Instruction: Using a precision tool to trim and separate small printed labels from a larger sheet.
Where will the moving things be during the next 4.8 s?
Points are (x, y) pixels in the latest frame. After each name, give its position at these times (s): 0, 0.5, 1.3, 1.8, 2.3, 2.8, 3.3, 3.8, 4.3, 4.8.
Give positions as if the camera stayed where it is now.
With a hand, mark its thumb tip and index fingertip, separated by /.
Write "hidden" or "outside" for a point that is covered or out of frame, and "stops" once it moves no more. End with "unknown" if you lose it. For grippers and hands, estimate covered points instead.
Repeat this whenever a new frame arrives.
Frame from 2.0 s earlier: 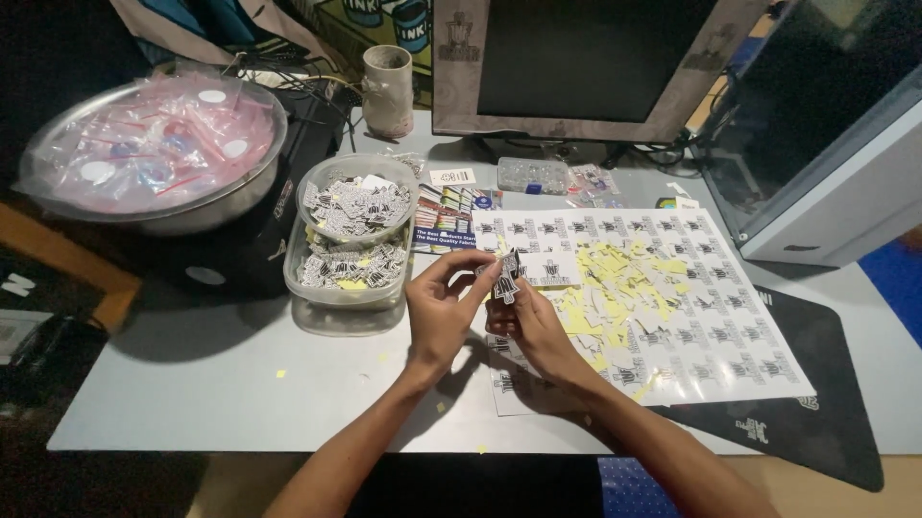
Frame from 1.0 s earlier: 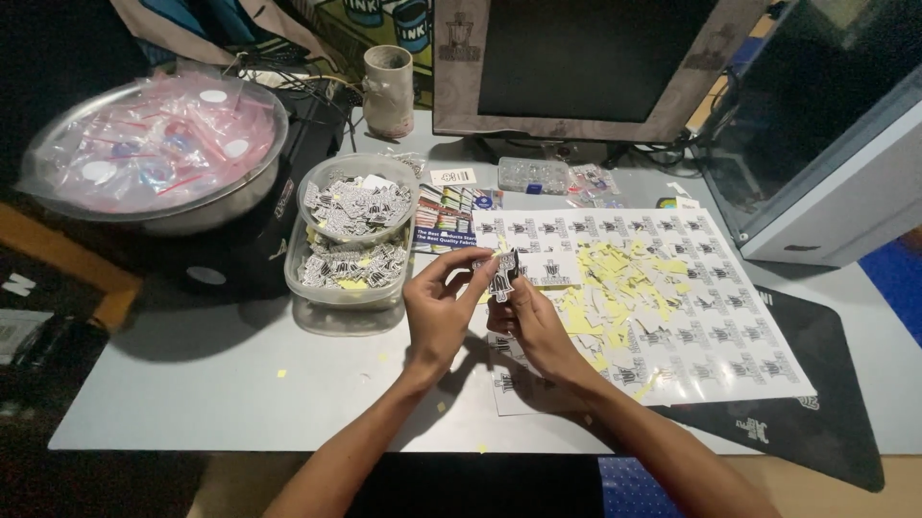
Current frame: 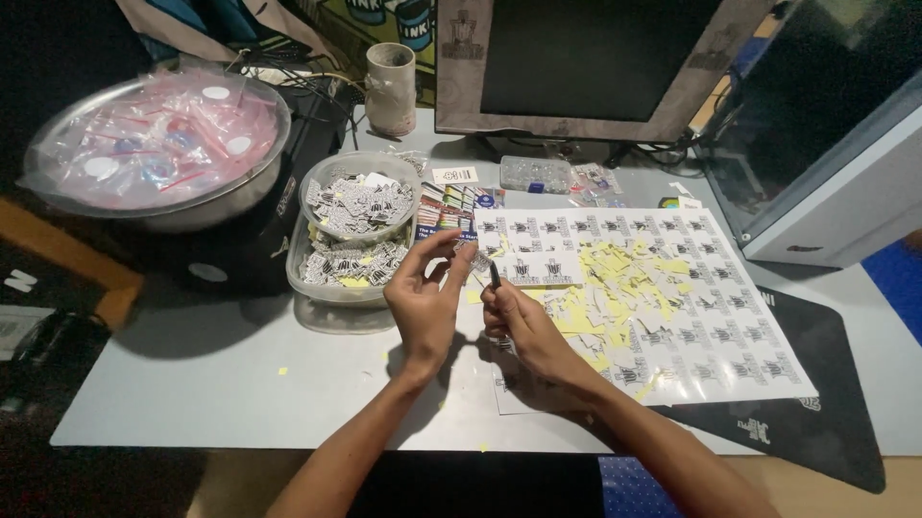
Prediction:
small black and red thread snips: (496, 281) (498, 273) (537, 269) (534, 271) (533, 270) (491, 276) (494, 276) (509, 275) stops
small black-and-white printed label: (478, 266) (476, 263) (486, 256) (489, 258) (499, 263) (456, 247) (461, 247) (485, 255) stops
left hand: (477, 248)/(460, 229) (474, 247)/(451, 231) (507, 269)/(492, 235) (503, 271)/(484, 245) (512, 276)/(493, 247) (472, 249)/(460, 237) (473, 254)/(461, 245) (498, 268)/(483, 251) stops
right hand: (500, 291)/(482, 311) (503, 283)/(481, 307) (511, 279)/(499, 277) (516, 277)/(501, 278) (520, 279)/(497, 280) (494, 292)/(467, 281) (498, 289)/(469, 281) (515, 282)/(482, 285) (512, 285)/(491, 299) (510, 285)/(489, 300)

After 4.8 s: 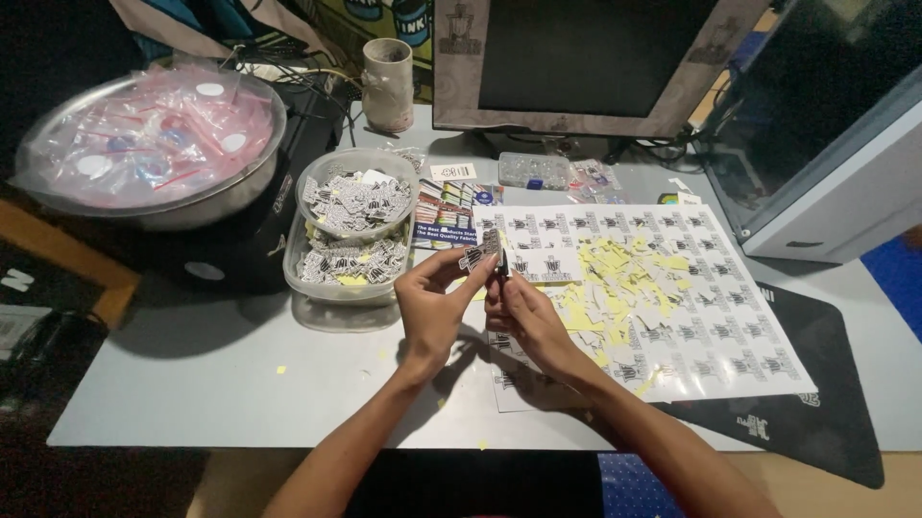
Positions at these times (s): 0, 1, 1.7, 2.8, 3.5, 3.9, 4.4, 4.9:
right hand: (508, 283)/(487, 298) (506, 284)/(486, 299) (503, 282)/(487, 300) (506, 278)/(493, 297) (506, 278)/(496, 298) (506, 280)/(488, 299) (507, 285)/(480, 274) (504, 284)/(477, 282)

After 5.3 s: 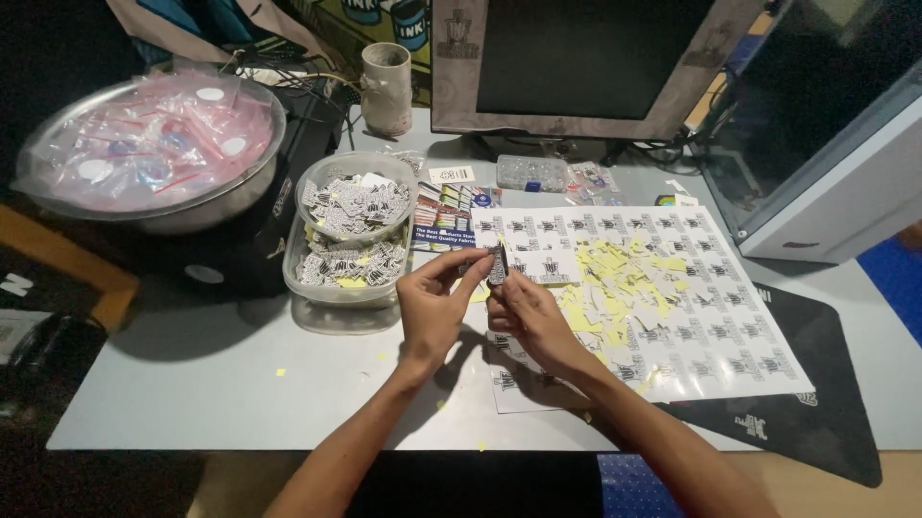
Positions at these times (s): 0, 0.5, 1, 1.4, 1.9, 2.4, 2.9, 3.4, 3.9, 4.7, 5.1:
small black and red thread snips: (504, 270) (503, 271) (529, 258) (551, 258) (550, 257) (550, 273) (553, 276) (564, 256) (572, 252) (521, 258) (512, 261)
white printed label strip: (537, 266) (537, 266) (537, 266) (537, 266) (537, 266) (537, 266) (533, 266) (536, 263) (531, 227) (516, 226) (516, 221)
left hand: (494, 263)/(488, 250) (493, 264)/(489, 251) (500, 269)/(479, 246) (490, 277)/(500, 268) (434, 224)/(375, 204) (499, 298)/(502, 279) (516, 295)/(517, 264) (519, 273)/(510, 260) (506, 251)/(487, 219) (484, 238)/(478, 226) (491, 242)/(476, 221)
right hand: (505, 281)/(483, 294) (504, 279)/(491, 299) (505, 276)/(495, 276) (525, 265)/(518, 265) (525, 262)/(514, 266) (535, 274)/(553, 258) (531, 276)/(571, 258) (562, 266)/(571, 255) (568, 249)/(570, 237) (524, 266)/(509, 269) (515, 271)/(491, 276)

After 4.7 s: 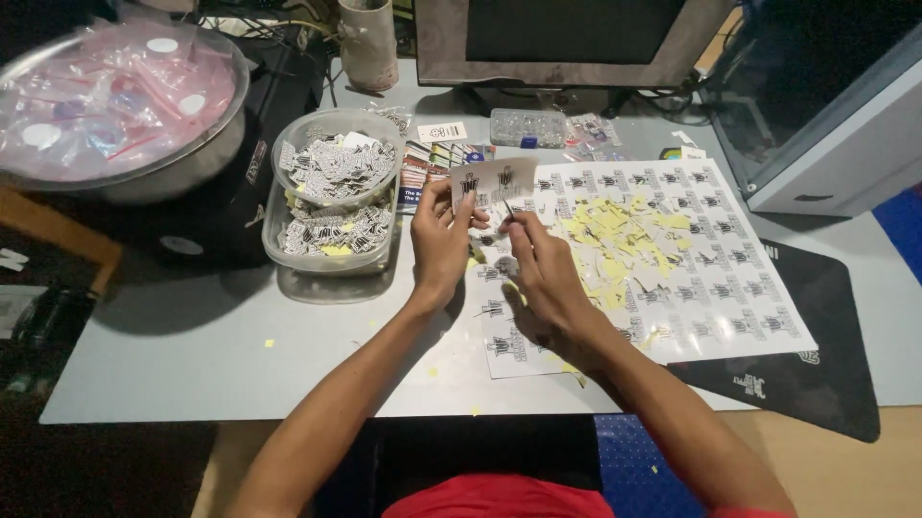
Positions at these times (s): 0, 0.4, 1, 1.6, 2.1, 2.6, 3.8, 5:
white printed label strip: (493, 183) (493, 177) (496, 169) (525, 173) (525, 171) (522, 176) (522, 180) (526, 198)
left hand: (472, 198)/(466, 185) (480, 202)/(463, 180) (480, 194)/(473, 184) (503, 198)/(499, 201) (503, 204)/(495, 195) (500, 208)/(491, 195) (502, 211)/(492, 202) (501, 202)/(497, 201)
right hand: (515, 227)/(500, 231) (507, 232)/(482, 239) (503, 229)/(479, 234) (515, 226)/(486, 240) (519, 220)/(497, 247) (516, 225)/(490, 245) (513, 221)/(500, 246) (519, 212)/(508, 240)

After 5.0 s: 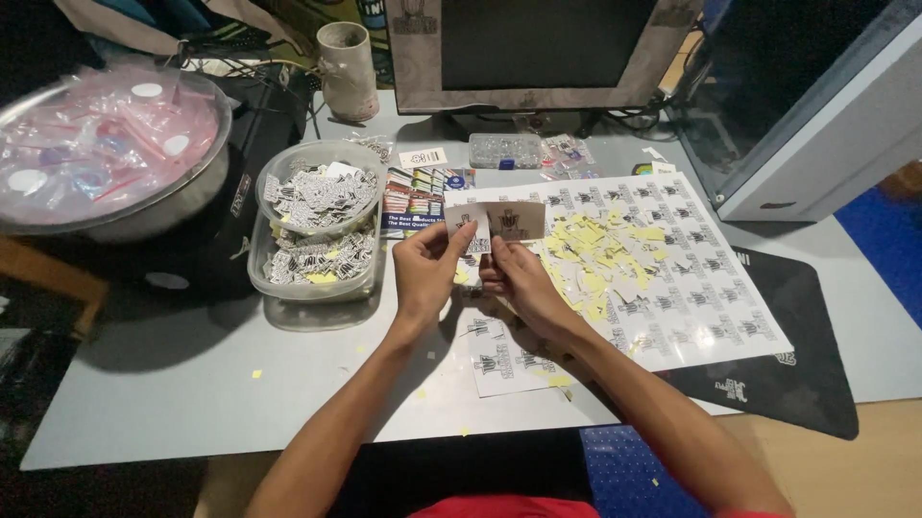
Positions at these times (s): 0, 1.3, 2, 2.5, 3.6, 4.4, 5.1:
small black and red thread snips: (493, 236) (496, 226) (529, 228) (515, 222) (506, 234) stops
white printed label strip: (491, 223) (473, 232) (473, 228) (457, 225) (472, 233) stops
right hand: (496, 233)/(487, 260) (503, 230)/(503, 258) (497, 236)/(492, 238) (516, 229)/(483, 227) (512, 242)/(486, 258) stops

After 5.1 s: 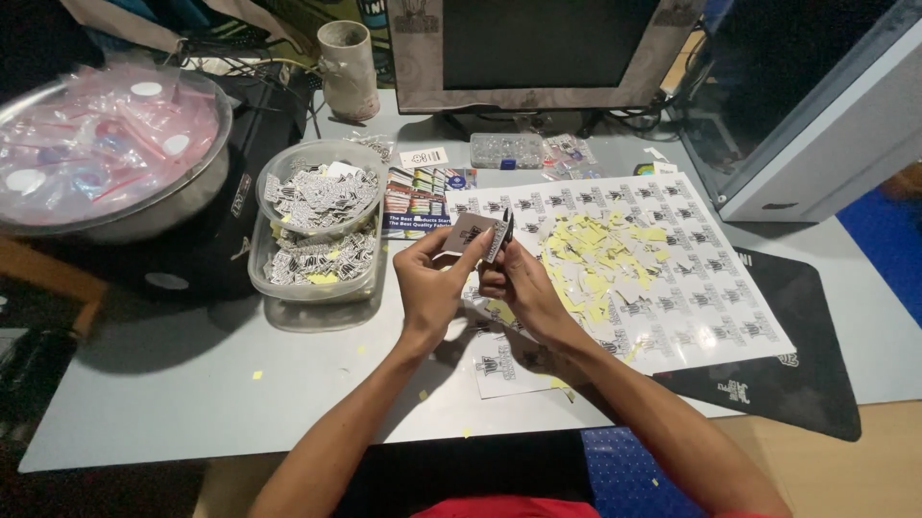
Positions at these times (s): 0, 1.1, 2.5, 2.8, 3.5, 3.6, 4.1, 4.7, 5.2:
small black and red thread snips: (507, 236) (498, 240) (501, 238) (497, 242) (492, 245) (492, 245) (490, 246) (490, 244) (499, 238)
white printed label strip: (475, 236) (467, 221) stops
left hand: (494, 238)/(482, 226) (484, 230)/(470, 217) (480, 231)/(470, 225) (482, 229)/(471, 215) (478, 230)/(463, 204) (476, 231)/(460, 203) (471, 231)/(459, 203) (471, 229)/(462, 202) (483, 234)/(468, 213)
right hand: (513, 242)/(491, 262) (501, 247)/(479, 274) (509, 246)/(488, 270) (504, 251)/(484, 274) (496, 254)/(478, 284) (495, 255)/(477, 285) (493, 258)/(472, 288) (493, 256)/(475, 284) (500, 250)/(480, 279)

